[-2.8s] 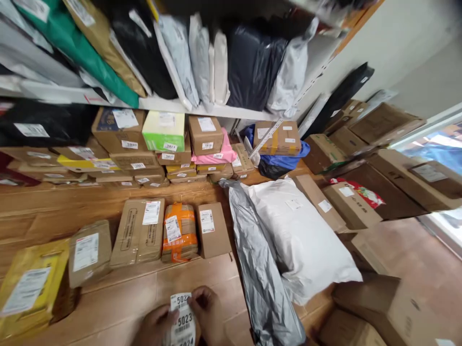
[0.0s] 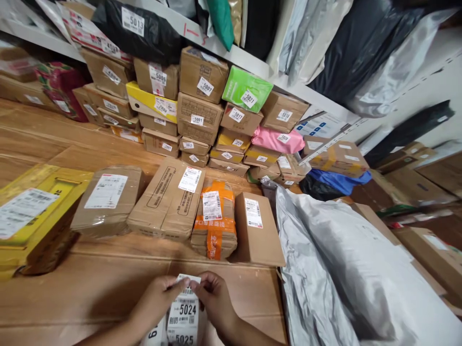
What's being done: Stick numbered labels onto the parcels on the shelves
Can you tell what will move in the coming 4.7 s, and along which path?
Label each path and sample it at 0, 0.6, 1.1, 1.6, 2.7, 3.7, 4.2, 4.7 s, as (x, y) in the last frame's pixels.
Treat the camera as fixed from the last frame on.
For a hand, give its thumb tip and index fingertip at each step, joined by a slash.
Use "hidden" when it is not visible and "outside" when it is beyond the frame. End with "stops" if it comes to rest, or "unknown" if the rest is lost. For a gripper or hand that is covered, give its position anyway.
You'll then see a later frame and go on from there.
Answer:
strip of numbered labels: (183, 317) (180, 328) (180, 315) (170, 290) (110, 317) (88, 309) (83, 302) (72, 311)
white label 5023: (188, 283) (215, 255) stops
white label 5024: (184, 311) (184, 311) (183, 307) (169, 279) (132, 263) (161, 238) stops
white label 5025: (182, 337) (180, 338) (176, 315) (172, 293) (128, 284) (111, 265) (87, 261) (102, 233)
white label 5026: hidden hidden hidden hidden hidden (101, 288) (92, 275) (82, 277)
white label 5032: hidden hidden hidden hidden hidden (89, 313) (94, 291) (83, 295)
left hand: (194, 282)/(188, 296) (183, 318)/(173, 326) (182, 316)/(175, 323) unknown
right hand: (194, 280)/(197, 287) (216, 251)/(216, 255) (208, 265)/(205, 256) (174, 282)/(169, 285) (135, 266)/(141, 261) (114, 258)/(116, 259) (102, 250)/(104, 253) (108, 230)/(118, 230)

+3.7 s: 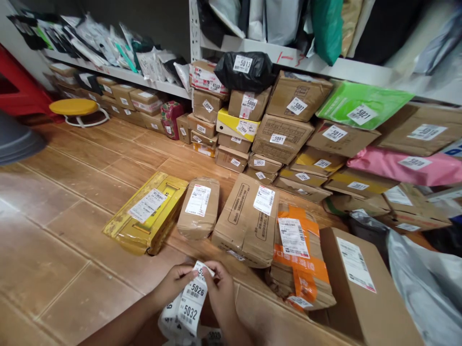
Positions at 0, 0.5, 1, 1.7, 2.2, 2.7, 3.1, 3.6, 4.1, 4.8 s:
strip of numbered labels: (189, 308) (183, 297) (173, 300) (179, 301) (170, 303) (172, 303) (166, 306) (97, 343) (103, 317) (114, 301)
white label 5025: (203, 271) (185, 258) (193, 236) stops
white label 5026: (196, 290) (188, 273) (179, 270) (185, 269) (178, 269) (177, 263) (172, 266) (116, 293) (135, 262) (135, 250)
white label 5032: (190, 312) (190, 290) (179, 287) (187, 288) (175, 287) (178, 280) (173, 283) (104, 327) hidden hidden
left hand: (200, 271)/(201, 282) (191, 259)/(187, 263) (178, 274)/(177, 283) (185, 263)/(182, 271) (183, 261)/(179, 271) (181, 273)/(184, 255) (177, 278)/(181, 264) (111, 315)/(121, 299) (109, 268)/(118, 243) (92, 263)/(113, 234)
right hand: (205, 265)/(204, 265) (194, 252)/(194, 255) (198, 235)/(202, 236) (186, 264)/(188, 264) (185, 263)/(183, 264) (186, 255)/(182, 256) (180, 256)/(175, 257) (131, 281)/(125, 285) (134, 259)/(133, 265) (138, 251)/(143, 246)

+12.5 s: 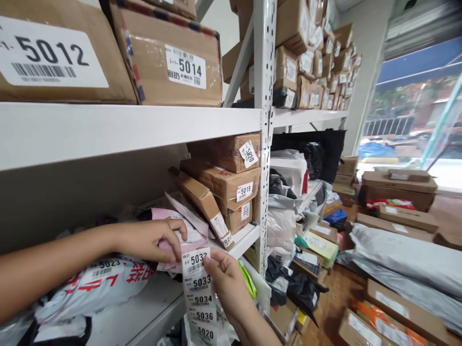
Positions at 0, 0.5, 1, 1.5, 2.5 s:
strip of numbered labels: (201, 303) (191, 295) (193, 307) (201, 285) (201, 289)
small pink plastic mailer: (177, 240) (171, 242) (184, 244) (169, 248) (167, 250)
white label 5032: (196, 260) (178, 250) (180, 247) (169, 253) (166, 253)
white label 5033: (199, 284) (184, 268) (187, 299) (196, 261) (189, 244)
left hand: (168, 261)/(179, 263) (185, 238)/(176, 243) (181, 234)/(188, 218) (183, 238)/(179, 248) (192, 226)/(188, 235)
right hand: (204, 257)/(197, 259) (186, 239)/(194, 257) (193, 284)/(205, 292) (202, 260)/(201, 264) (194, 240)/(196, 243)

